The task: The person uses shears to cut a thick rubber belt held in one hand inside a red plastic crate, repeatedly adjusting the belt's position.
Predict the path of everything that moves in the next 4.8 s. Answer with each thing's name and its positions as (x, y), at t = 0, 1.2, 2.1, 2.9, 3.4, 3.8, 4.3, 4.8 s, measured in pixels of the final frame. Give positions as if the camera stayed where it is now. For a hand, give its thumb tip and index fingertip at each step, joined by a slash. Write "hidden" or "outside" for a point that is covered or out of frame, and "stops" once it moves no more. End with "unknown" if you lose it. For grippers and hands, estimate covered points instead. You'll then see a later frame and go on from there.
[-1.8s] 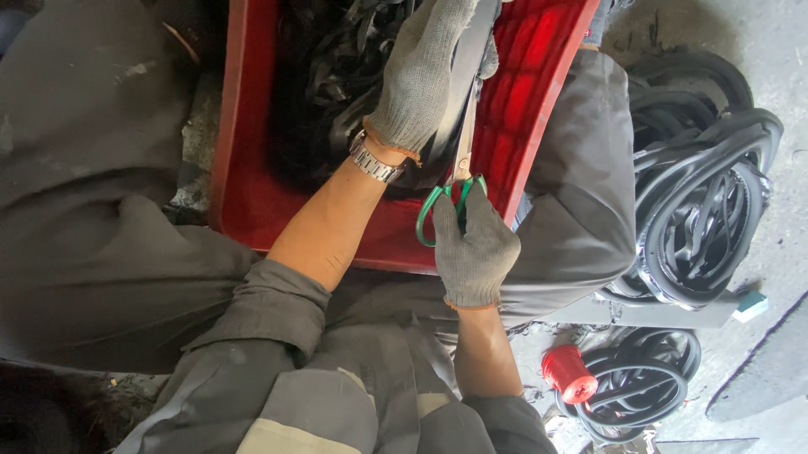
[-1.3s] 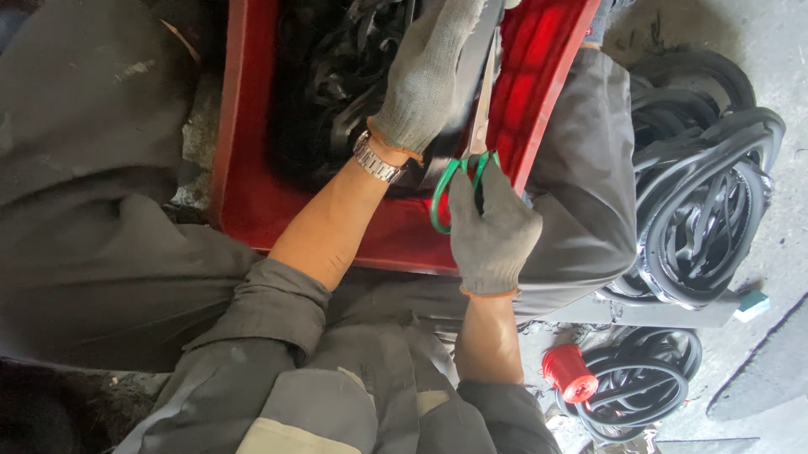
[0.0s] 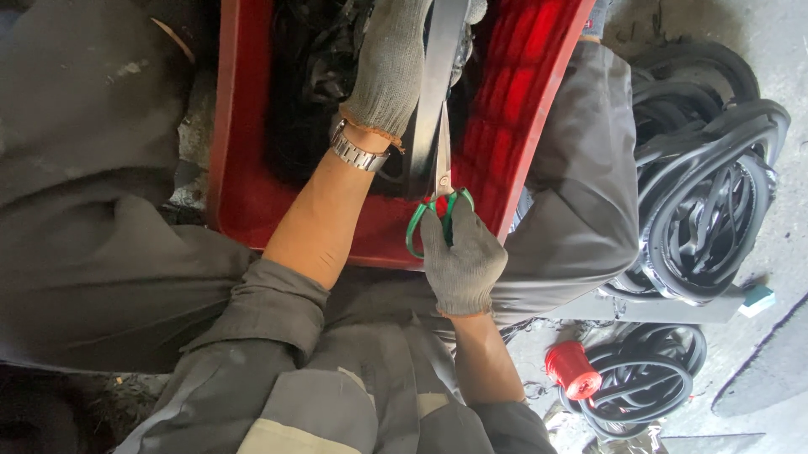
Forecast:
green-handled shears: (443, 180) (441, 165) (449, 157) (435, 169) (438, 152) (453, 134) (483, 102) (462, 142)
black rubber belt: (437, 69) (439, 71) (435, 72) (427, 70) (429, 63) (441, 70) (458, 78) (437, 84)
left hand: outside/(446, 13) (425, 13)/(432, 6) (418, 10)/(432, 5) (412, 9)/outside (416, 8)/outside outside/(465, 19) (449, 7)/(470, 9) outside
right hand: (432, 208)/(452, 188) (423, 194)/(447, 181) (437, 182)/(454, 170) (421, 200)/(450, 181) (423, 184)/(448, 170) (439, 168)/(455, 158) (470, 137)/(479, 139) (459, 174)/(467, 168)

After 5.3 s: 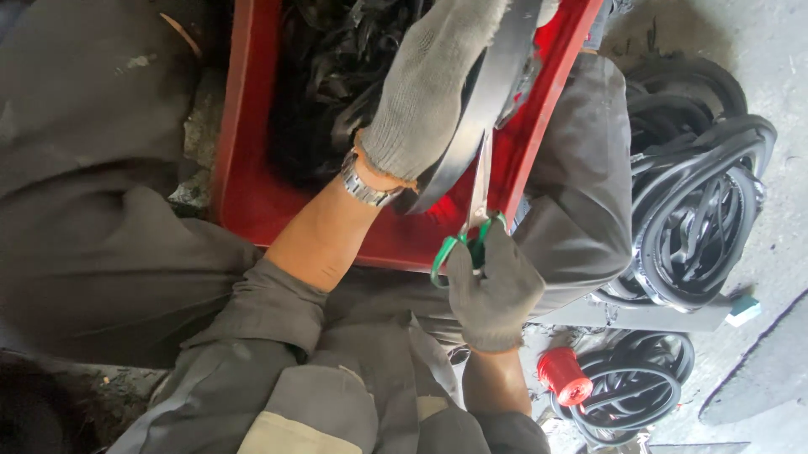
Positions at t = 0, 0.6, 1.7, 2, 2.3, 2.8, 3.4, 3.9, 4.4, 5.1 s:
green-handled shears: (478, 208) (464, 189) (469, 164) (479, 148) (495, 127) (523, 104) (521, 175) (456, 158) (456, 144) (464, 159)
black rubber belt: (490, 91) (474, 87) (471, 82) (473, 83) (477, 84) (502, 83) (522, 99) (466, 66) (454, 63) (460, 68)
left hand: outside/(516, 44) (471, 4)/(498, 35) (472, 7)/(501, 24) (472, 18)/(502, 33) (475, 22)/(495, 5) (484, 36)/(499, 8) (495, 32)/(540, 66) outside/(487, 16) outside/(470, 7) outside/(484, 14)
right hand: (464, 237)/(472, 224) (445, 221)/(463, 208) (454, 197)/(460, 189) (464, 185)/(468, 184) (477, 166)/(481, 175) (512, 138)/(510, 140) (515, 211)/(489, 198) (431, 191)/(466, 166) (431, 179)/(467, 157) (454, 193)/(474, 169)

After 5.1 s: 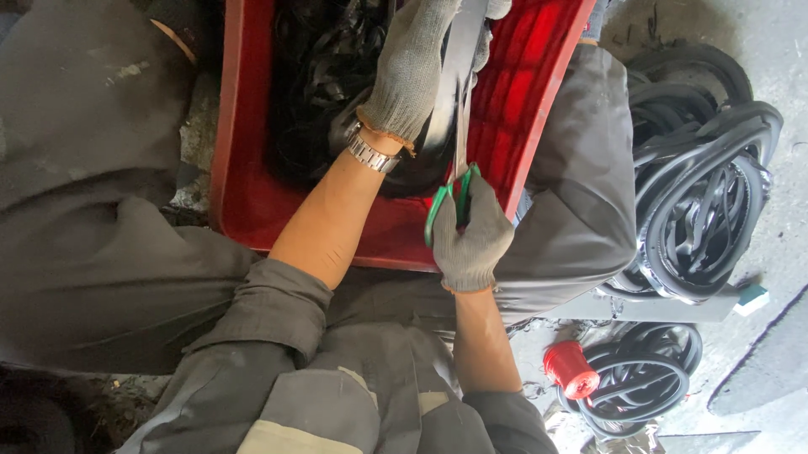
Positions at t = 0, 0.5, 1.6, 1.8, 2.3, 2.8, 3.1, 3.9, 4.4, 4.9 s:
green-handled shears: (461, 158) (461, 154) (465, 127) (469, 118) (481, 81) (498, 51) (469, 147) (445, 187) (442, 170) (447, 147)
black rubber belt: (454, 66) (455, 63) (455, 61) (458, 60) (460, 65) (467, 65) (452, 73) (437, 76) stops
left hand: outside/(478, 11) outside/(476, 17) outside/(480, 17) (449, 1)/(483, 26) (452, 3)/(487, 21) (449, 32)/(469, 4) (432, 7)/outside outside/(462, 12) outside/(464, 17) outside/(463, 27)
right hand: (451, 192)/(471, 167) (445, 186)/(474, 169) (448, 164)/(470, 147) (452, 155)/(468, 145) (469, 119)/(482, 114) (488, 91)/(493, 106) (460, 179)/(470, 173) (432, 216)/(455, 199) (427, 198)/(457, 179) (432, 176)/(462, 159)

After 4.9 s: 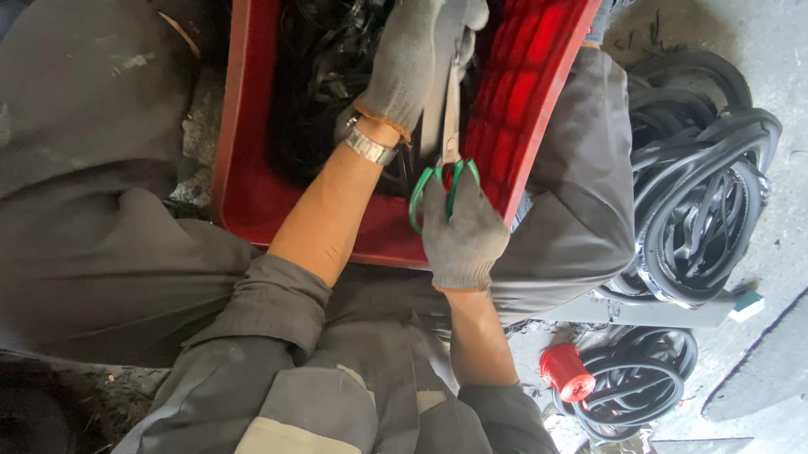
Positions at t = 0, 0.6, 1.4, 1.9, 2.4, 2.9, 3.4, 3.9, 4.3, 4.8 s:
green-handled shears: (451, 145) (469, 151) (463, 125) (447, 155) (455, 100) (481, 150) (470, 198) (456, 178) (455, 160) (468, 139)
black rubber belt: (439, 69) (445, 75) (446, 76) (443, 59) (438, 64) (464, 76) (486, 82) (452, 70) stops
left hand: outside/(468, 24) outside/(460, 15) (433, 3)/(461, 20) (426, 13)/(435, 13) outside/(455, 13) (434, 5)/outside (475, 29)/outside (434, 19)/outside (435, 23)/outside (441, 11)/(457, 14)
right hand: (435, 175)/(466, 158) (463, 186)/(467, 170) (454, 159)/(465, 145) (429, 182)/(459, 167) (442, 148)/(449, 135) (478, 180)/(474, 170) (464, 225)/(455, 206) (450, 209)/(464, 187) (439, 191)/(463, 178) (451, 173)/(471, 162)

